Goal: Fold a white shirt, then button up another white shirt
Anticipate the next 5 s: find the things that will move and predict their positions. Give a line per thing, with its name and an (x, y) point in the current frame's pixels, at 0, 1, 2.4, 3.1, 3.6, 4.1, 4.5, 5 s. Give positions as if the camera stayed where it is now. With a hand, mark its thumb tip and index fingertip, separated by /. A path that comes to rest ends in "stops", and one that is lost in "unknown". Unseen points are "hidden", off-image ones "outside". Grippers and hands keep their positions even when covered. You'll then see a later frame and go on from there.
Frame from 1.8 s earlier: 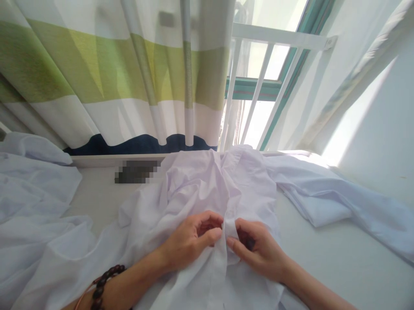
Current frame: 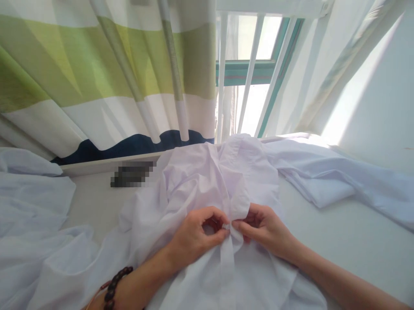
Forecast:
white button-up shirt: (221, 207) (225, 208) (215, 214) (219, 214) (225, 209) stops
left hand: (228, 231)/(228, 229) (232, 230)/(232, 230) (161, 189)/(146, 176) (199, 213)/(213, 209) (224, 233)/(223, 231) (223, 230)/(226, 222) (225, 233)/(227, 230) (226, 233)/(231, 234)
right hand: (232, 225)/(233, 228) (238, 230)/(233, 228) (233, 236)/(229, 240) (232, 234)/(231, 239) (234, 232)/(226, 228) (233, 230)/(233, 230) (233, 231)/(234, 230) (232, 228)/(235, 228)

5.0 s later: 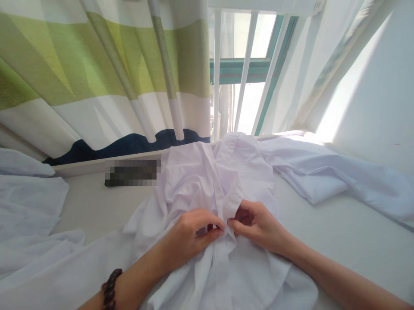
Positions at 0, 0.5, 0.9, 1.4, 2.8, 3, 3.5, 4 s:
right hand: (227, 225)/(229, 225) (228, 230)/(229, 228) (233, 223)/(232, 228) (232, 232)/(231, 228) (227, 231)/(231, 229) (227, 232)/(229, 229) (226, 232)/(229, 235) (228, 233)/(233, 243)

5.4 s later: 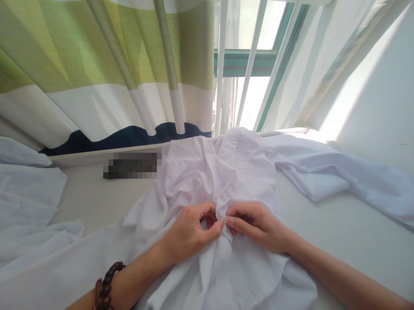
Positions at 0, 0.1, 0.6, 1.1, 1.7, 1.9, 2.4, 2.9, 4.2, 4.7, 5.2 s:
white button-up shirt: (219, 201) (219, 201) (219, 202) (219, 201) (219, 201) (219, 201) (220, 199) (220, 201) (219, 207) (220, 212) (219, 213)
left hand: (221, 223)/(221, 228) (222, 222)/(220, 229) (223, 221)/(216, 231) (224, 227)/(218, 234) (222, 218)/(222, 214) (223, 223)/(222, 216) (224, 231)/(218, 221) (222, 215)/(220, 228) (225, 206)/(216, 215) (219, 202)/(214, 202) (211, 191)/(208, 193)
right hand: (228, 222)/(234, 234) (228, 220)/(234, 233) (230, 222)/(235, 232) (232, 228)/(237, 233) (230, 225)/(229, 227) (232, 198)/(231, 202) (241, 201)/(253, 208) (240, 213)/(250, 220) (232, 221)/(237, 236) (240, 202)/(236, 202) (250, 184)/(248, 187)

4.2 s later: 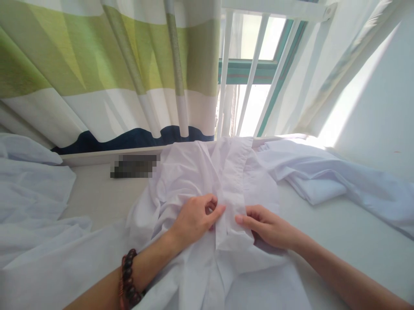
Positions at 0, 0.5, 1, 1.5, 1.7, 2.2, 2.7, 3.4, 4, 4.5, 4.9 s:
white button-up shirt: (221, 207) (222, 211) (221, 213) (222, 213) (222, 212) (222, 216) (222, 213) (221, 212) (222, 204) stops
left hand: (227, 206)/(219, 215) (222, 202)/(217, 202) (214, 192)/(211, 194) (220, 252)/(219, 188) (192, 229)/(210, 191) (212, 261)/(191, 283) (220, 242)/(214, 249) (220, 216)/(218, 215) (232, 225)/(233, 226) (236, 232)/(228, 224) (231, 229)/(225, 228)
right hand: (234, 219)/(238, 235) (242, 202)/(238, 202) (251, 186)/(249, 188) (246, 191)/(246, 181) (250, 186)/(249, 184) (245, 196)/(241, 194) (242, 202)/(242, 204) (236, 225)/(244, 235) (237, 236)/(249, 245) (237, 229)/(250, 235) (239, 218)/(246, 222)

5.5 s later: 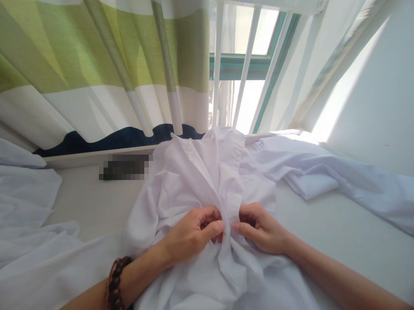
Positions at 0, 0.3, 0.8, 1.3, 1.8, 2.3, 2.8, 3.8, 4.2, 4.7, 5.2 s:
left hand: (226, 225)/(222, 234) (226, 229)/(217, 235) (229, 230)/(221, 235) (226, 231)/(221, 237) (229, 231)/(220, 236) (227, 229)/(220, 238) (228, 228)/(219, 235) (228, 231)/(219, 240) (227, 233)/(219, 241) stops
right hand: (231, 228)/(238, 236) (229, 221)/(240, 220) (229, 230)/(236, 231) (228, 222)/(234, 224) (229, 228)/(231, 227) (228, 227)/(232, 225) (234, 221)/(231, 225) (232, 231)/(234, 228) (233, 232)/(235, 229) (233, 232)/(235, 225) (232, 227)/(229, 229)

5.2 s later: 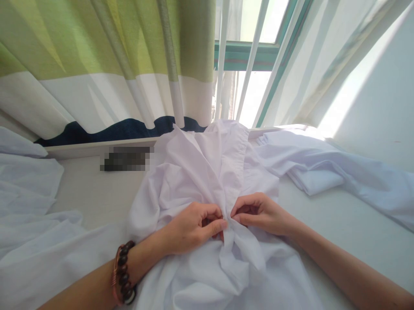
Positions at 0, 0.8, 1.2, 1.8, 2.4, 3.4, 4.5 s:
right hand: (234, 220)/(231, 221) (234, 221)/(234, 223) (234, 221)/(234, 225) (234, 225)/(235, 227) (231, 219)/(236, 225) (234, 226)/(235, 226) (237, 221)/(240, 223)

